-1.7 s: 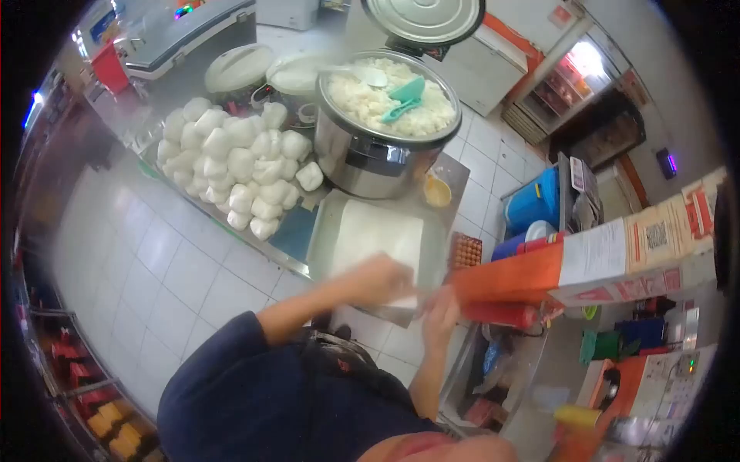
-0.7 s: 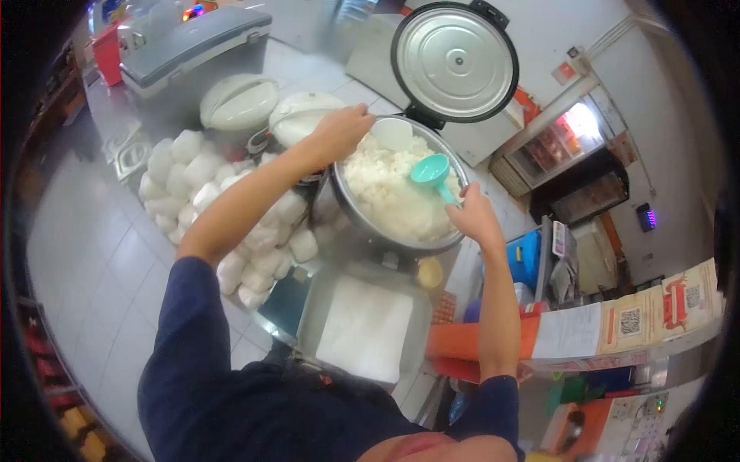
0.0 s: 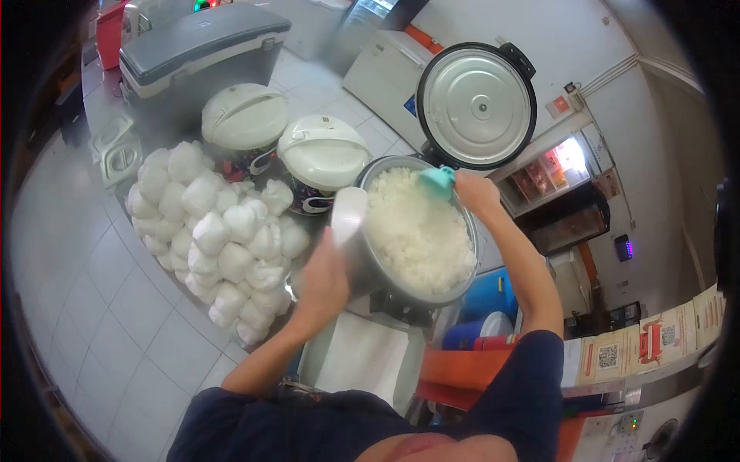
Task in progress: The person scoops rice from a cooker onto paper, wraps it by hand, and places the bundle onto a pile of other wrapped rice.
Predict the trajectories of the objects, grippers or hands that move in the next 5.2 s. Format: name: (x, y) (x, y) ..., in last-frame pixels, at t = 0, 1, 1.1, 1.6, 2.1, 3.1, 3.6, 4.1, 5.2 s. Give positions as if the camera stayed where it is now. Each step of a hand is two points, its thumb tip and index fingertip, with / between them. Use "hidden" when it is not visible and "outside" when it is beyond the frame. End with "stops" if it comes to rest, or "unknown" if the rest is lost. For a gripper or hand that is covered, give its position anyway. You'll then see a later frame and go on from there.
teal plastic rice scoop: (437, 181) (468, 210) (473, 211) (480, 211) (480, 216) (411, 348) hidden hidden (427, 225)
white rice paddle: (347, 216) (458, 206) (473, 209) (475, 218) (476, 227) hidden hidden hidden hidden
left hand: (336, 254)/(328, 227) (448, 229)/(444, 224) (461, 230)/(455, 229) (460, 228)/(450, 231) (459, 235)/(448, 239) (341, 397)/(346, 384) (340, 395)/(339, 391) (302, 351)/(303, 345) (359, 393)/(357, 389)
right hand: (466, 185)/(468, 179) (469, 231)/(466, 234) (475, 231)/(470, 234) (484, 235)/(480, 236) (483, 241)/(484, 244) (416, 376)/(439, 362) (457, 349)/(465, 340) (399, 395)/(398, 392) (382, 399)/(379, 399)

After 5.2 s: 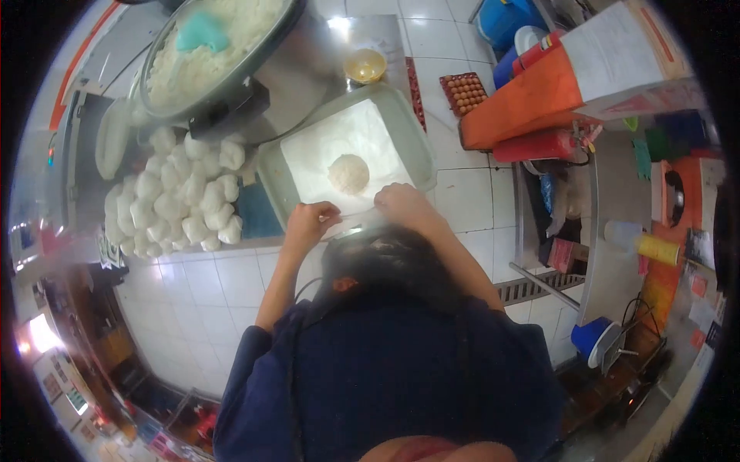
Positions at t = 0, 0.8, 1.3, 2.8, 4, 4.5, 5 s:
white paper wrapper for a rice portion: (346, 165) (359, 173) (353, 172) (343, 172) (346, 178) (347, 188) (350, 183)
left hand: (339, 216)/(337, 211) (332, 203)/(330, 193) (324, 200)/(321, 188) (325, 207)/(320, 199) (361, 210)/(357, 192) (308, 181)/(284, 169) (306, 191)/(298, 188)
right hand: (382, 204)/(382, 205) (377, 192)/(381, 185) (383, 186)/(385, 184) (361, 138)/(362, 121) (347, 170)/(343, 161) (360, 162)/(354, 145) (380, 147)/(379, 136)

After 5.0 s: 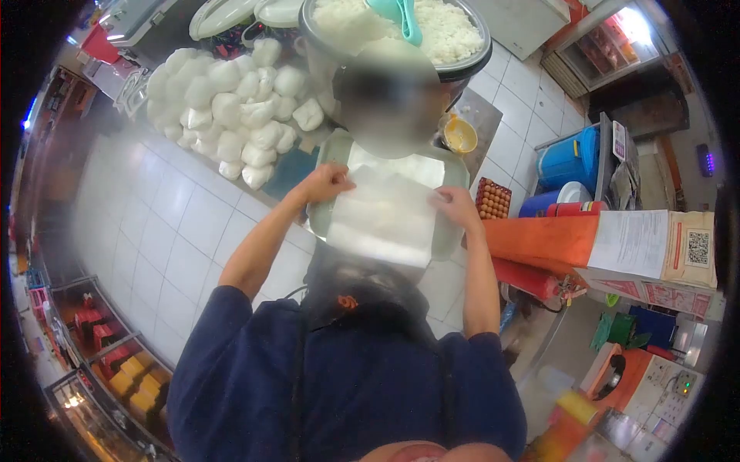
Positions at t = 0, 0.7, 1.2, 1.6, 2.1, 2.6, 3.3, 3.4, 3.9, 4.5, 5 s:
white paper wrapper for a rice portion: (385, 214) (385, 212) (380, 224) (386, 232) (378, 224) (379, 226) (377, 251) (376, 247) (330, 251) (261, 167) (230, 124)
left hand: (350, 194)/(343, 186) (374, 239)/(382, 224) (372, 245)/(378, 235) (355, 226)/(364, 223) (369, 203)/(367, 187) (363, 214)/(363, 211) (361, 239)/(362, 236) (359, 239)/(363, 236) (349, 268)/(346, 250) (265, 179)/(257, 168) (229, 151)/(218, 131)
right hand: (431, 204)/(433, 195) (396, 199)/(393, 190) (392, 232)/(391, 217) (410, 246)/(410, 234) (400, 213)/(408, 207) (402, 222)/(403, 217) (388, 264)/(383, 246) (388, 258)/(385, 242) (337, 267)/(346, 248) (260, 176)/(270, 157) (258, 135)/(263, 129)

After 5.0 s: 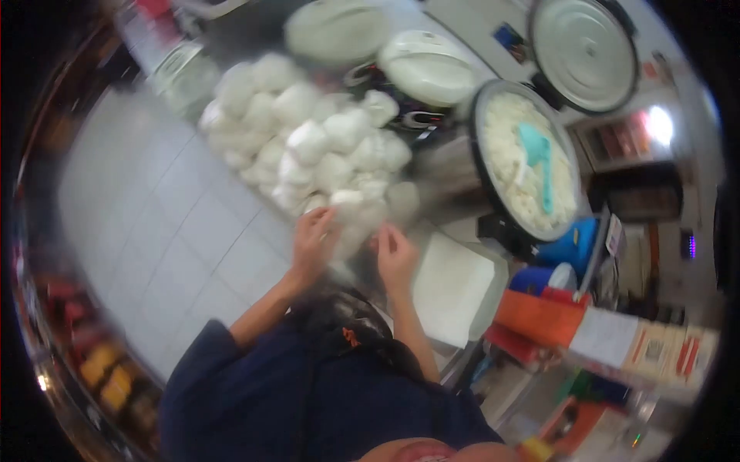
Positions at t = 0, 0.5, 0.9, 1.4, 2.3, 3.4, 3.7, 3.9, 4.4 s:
teal plastic rice scoop: (535, 150) (534, 148) (588, 181) (567, 193) (564, 195) (556, 182) (556, 186) (548, 176) (582, 167)
white rice paddle: (520, 169) (520, 169) (508, 168) (518, 167) hidden (507, 166) (529, 160) (543, 156) (580, 147)
left hand: (337, 230)/(333, 208) (457, 215)/(464, 202) (527, 152)/(526, 143) (527, 140)/(526, 130) outside (524, 171)/(515, 139) (531, 161)/(524, 143) (526, 145)/(521, 130) (566, 153)/(557, 145)
right hand: (384, 231)/(385, 223) (549, 165)/(554, 161) (598, 194)/(597, 191) (573, 221)/(573, 225) (564, 216)/(563, 226) (559, 201)/(556, 211) (560, 199)/(554, 204) (548, 188)/(543, 189) (572, 183)/(567, 181)

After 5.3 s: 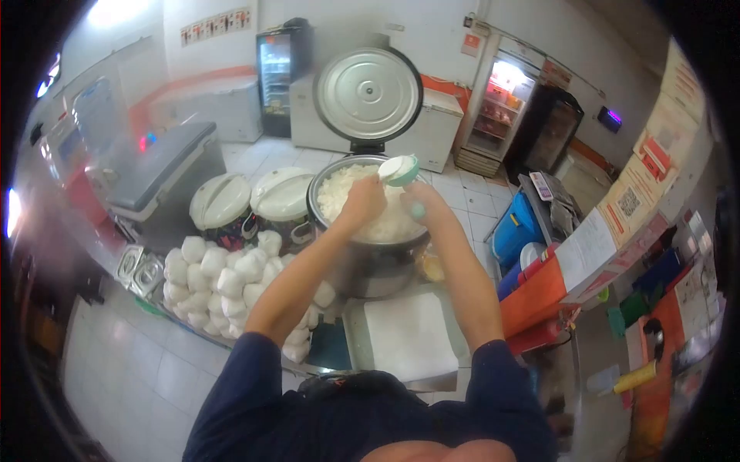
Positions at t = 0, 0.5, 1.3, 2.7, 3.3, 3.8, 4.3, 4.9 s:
teal plastic rice scoop: (402, 173) (413, 167) (452, 204) hidden hidden hidden (381, 202) (381, 202)
white rice paddle: (391, 169) (378, 182) hidden hidden hidden hidden hidden hidden
white paper wrapper for a rice portion: (409, 336) (409, 336) (409, 336) (410, 337) (412, 336) (414, 340) (411, 358) (411, 352)
left hand: (381, 181)/(379, 185) (366, 195)/(363, 194) (350, 176)/(338, 162) (398, 368)/(396, 367) (402, 357)/(399, 355) (396, 366)/(397, 364) (384, 333)/(383, 341) (390, 319)/(388, 311)
right hand: (405, 187)/(404, 185) (409, 182)/(413, 183) (446, 231)/(435, 232) (433, 368)/(430, 362) (437, 360)/(436, 356) (447, 356)/(445, 353) (438, 331)/(437, 334) (418, 314)/(414, 307)

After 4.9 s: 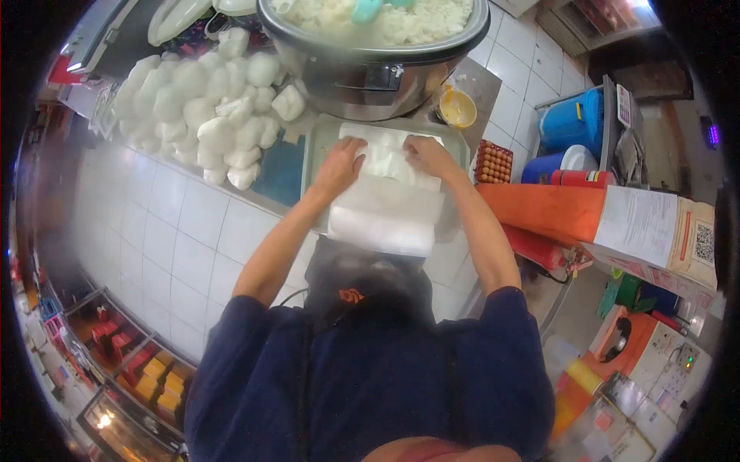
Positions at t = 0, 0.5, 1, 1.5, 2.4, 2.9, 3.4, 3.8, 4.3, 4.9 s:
teal plastic rice scoop: (372, 7) (372, 7) (372, 7) (372, 7) (372, 7) (372, 7) (372, 7) (372, 7) (372, 7) outside
white rice paddle: hidden outside outside outside outside outside outside outside outside (297, 5)
white paper wrapper for a rice portion: (385, 204) (389, 204) (377, 214) (384, 216) (382, 209) (350, 234) (255, 245) (265, 135) (282, 104) (282, 104)
left hand: (365, 157)/(365, 145) (378, 212)/(388, 202) (381, 215)/(383, 203) (354, 207)/(364, 200) (369, 182)/(369, 176) (330, 235)/(334, 224) (255, 259)/(258, 246) (252, 139)/(242, 131) (230, 157)/(235, 148) outside
right hand: (409, 159)/(408, 149) (404, 176)/(404, 169) (398, 213)/(394, 194) (412, 223)/(411, 215) (414, 189)/(416, 185) (352, 255)/(342, 233) (252, 256)/(251, 221) (235, 151)/(252, 122) (252, 64)/(263, 76) outside

